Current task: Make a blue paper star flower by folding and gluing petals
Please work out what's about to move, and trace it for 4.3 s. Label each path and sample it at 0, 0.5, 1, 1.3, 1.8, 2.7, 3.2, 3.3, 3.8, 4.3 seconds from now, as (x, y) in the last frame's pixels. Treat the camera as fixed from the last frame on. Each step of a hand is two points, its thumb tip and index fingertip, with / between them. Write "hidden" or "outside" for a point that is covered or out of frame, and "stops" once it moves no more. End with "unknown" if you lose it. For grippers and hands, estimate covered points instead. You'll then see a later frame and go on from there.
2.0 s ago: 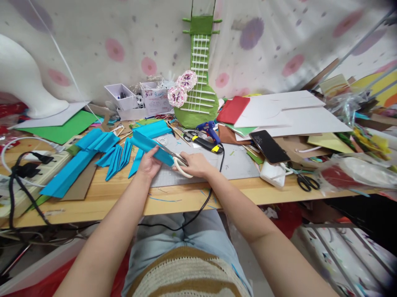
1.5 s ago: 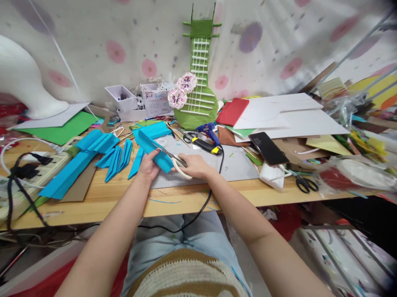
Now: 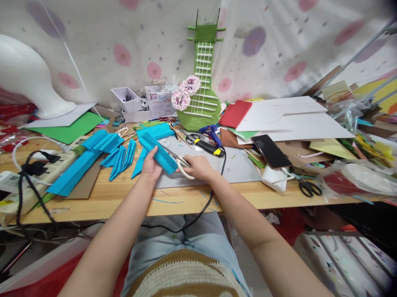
white-handled scissors: (179, 163) (180, 163) (179, 161) (178, 161) (177, 160) (178, 161) (178, 159) (178, 159) (178, 159) (183, 153)
blue paper sheet: (159, 153) (160, 153) (165, 155) (165, 155) (165, 155) (167, 157) (169, 161) stops
left hand: (159, 145)/(160, 146) (161, 146)/(161, 146) (168, 149)/(167, 148) (168, 149)/(168, 147) (167, 149)/(168, 147) (162, 146)/(163, 143) (165, 148)/(163, 146) (165, 148)/(164, 146) (165, 149)/(165, 146) (162, 148)/(161, 146)
right hand: (175, 170)/(184, 165) (176, 170)/(184, 167) (172, 167)/(181, 162) (172, 167)/(182, 161) (173, 166)/(183, 161) (173, 167)/(182, 163) (171, 164)/(182, 160) (172, 164)/(182, 160) (172, 163)/(183, 160) (177, 157)/(187, 156)

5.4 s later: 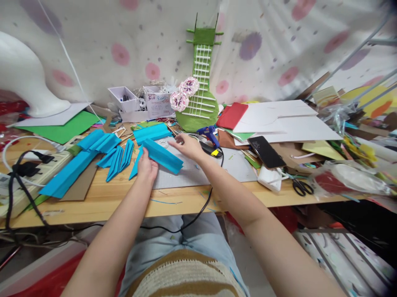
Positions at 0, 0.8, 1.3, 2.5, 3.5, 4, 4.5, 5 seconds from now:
white-handled scissors: (178, 138) (187, 139) stops
blue paper sheet: (163, 156) (165, 157) (166, 157) (172, 154) stops
left hand: (145, 145)/(149, 144) (165, 156)/(165, 151) (162, 160)/(168, 155) (167, 166)/(175, 158) (164, 172)/(167, 163) (168, 168)/(168, 165) stops
right hand: (170, 143)/(175, 140) (176, 146)/(174, 149) (176, 145)/(174, 147) (180, 164)/(173, 167) (172, 166)/(174, 166) (171, 166)/(174, 165) (172, 166)/(173, 163) (180, 163)/(176, 158)

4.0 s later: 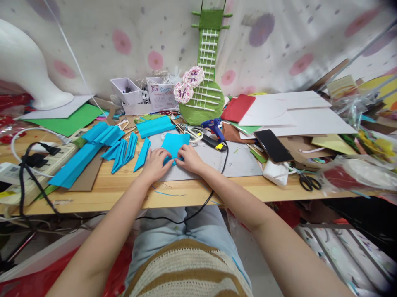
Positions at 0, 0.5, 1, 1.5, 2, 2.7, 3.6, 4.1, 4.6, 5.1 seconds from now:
white-handled scissors: (192, 133) (192, 133) (192, 133) (192, 133) (192, 133) (190, 131) (173, 124) stops
blue paper sheet: (174, 148) (175, 148) (174, 148) (174, 147) (175, 149) (176, 147) (182, 152) (181, 154) (175, 156) (171, 134)
left hand: (172, 161)/(172, 159) (173, 164)/(173, 159) (172, 164)/(173, 158) (172, 164)/(173, 158) (172, 167)/(172, 159) (177, 157)/(180, 154) (171, 159)/(175, 155) (171, 158)/(173, 150) (177, 150)/(176, 141) (169, 134)/(164, 127)
right hand: (175, 160)/(178, 159) (176, 160)/(177, 157) (184, 157)/(180, 152) (174, 162)/(174, 151) (186, 156)/(184, 146) (191, 141)/(194, 135) (181, 126)/(181, 122) (192, 143)/(185, 143) (191, 155)/(187, 152) (193, 144)/(195, 133)

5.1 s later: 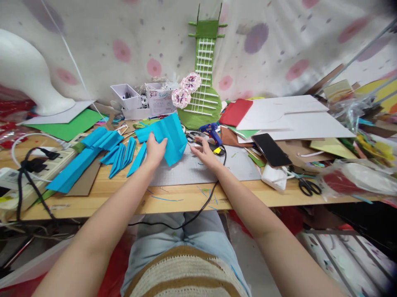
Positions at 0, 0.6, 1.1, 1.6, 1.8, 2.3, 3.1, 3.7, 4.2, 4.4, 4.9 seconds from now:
blue paper sheet: (169, 139) (172, 154) (171, 153) (171, 153) stops
left hand: (167, 139)/(162, 132) (174, 162)/(179, 153) (183, 169)/(183, 162) (181, 168)/(183, 164) (180, 165)/(180, 163) (179, 162)/(179, 163) (177, 160)/(176, 163) (178, 160)/(175, 160) (181, 157)/(177, 158) (183, 159)/(178, 158) (175, 165)/(177, 158)
right hand: (191, 148)/(192, 137) (188, 154)/(187, 144) (197, 158)/(187, 158) (193, 164)/(188, 162) (189, 166)/(187, 163) (192, 163)/(187, 162) (187, 158)/(189, 160) stops

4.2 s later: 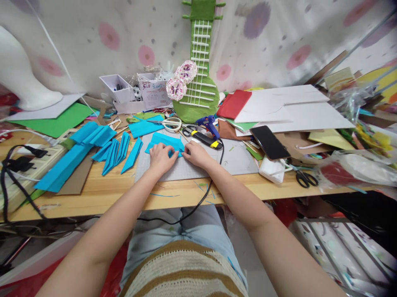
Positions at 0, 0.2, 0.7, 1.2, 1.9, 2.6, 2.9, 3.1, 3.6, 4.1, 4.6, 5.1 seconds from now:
blue paper sheet: (166, 144) (166, 144) (168, 145) (168, 145) (169, 146) (168, 151) (168, 152) (171, 151) (167, 150) stops
left hand: (177, 152)/(174, 153) (180, 154)/(174, 153) (171, 160)/(173, 153) (170, 160)/(172, 153) (172, 150)/(167, 148) (162, 143)/(164, 139) (161, 147)/(156, 140) (166, 153)/(169, 150) (171, 170)/(171, 162) (172, 170)/(170, 156) (171, 170)/(171, 156) (176, 167)/(171, 156)
right hand: (183, 153)/(185, 154) (183, 153)/(185, 154) (183, 153)/(185, 154) (178, 155)/(184, 149) (191, 144)/(179, 137) (183, 157)/(180, 159) (177, 160)/(177, 160) (177, 160)/(177, 161) (175, 159)/(176, 159) (174, 160)/(175, 158) stops

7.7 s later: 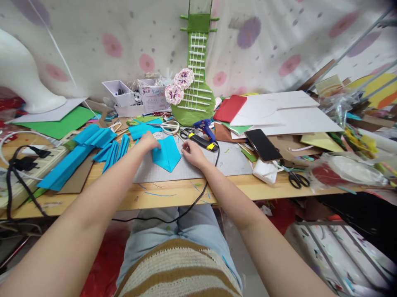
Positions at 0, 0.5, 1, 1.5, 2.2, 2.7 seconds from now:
left hand: (161, 148)/(152, 136) (169, 141)/(176, 138) (168, 147)/(175, 137) (162, 169)/(171, 158) (162, 166)/(170, 154) (165, 164)/(169, 157)
right hand: (182, 150)/(182, 148) (180, 147)/(183, 136) (186, 156)/(179, 148) (175, 161)/(172, 162) stops

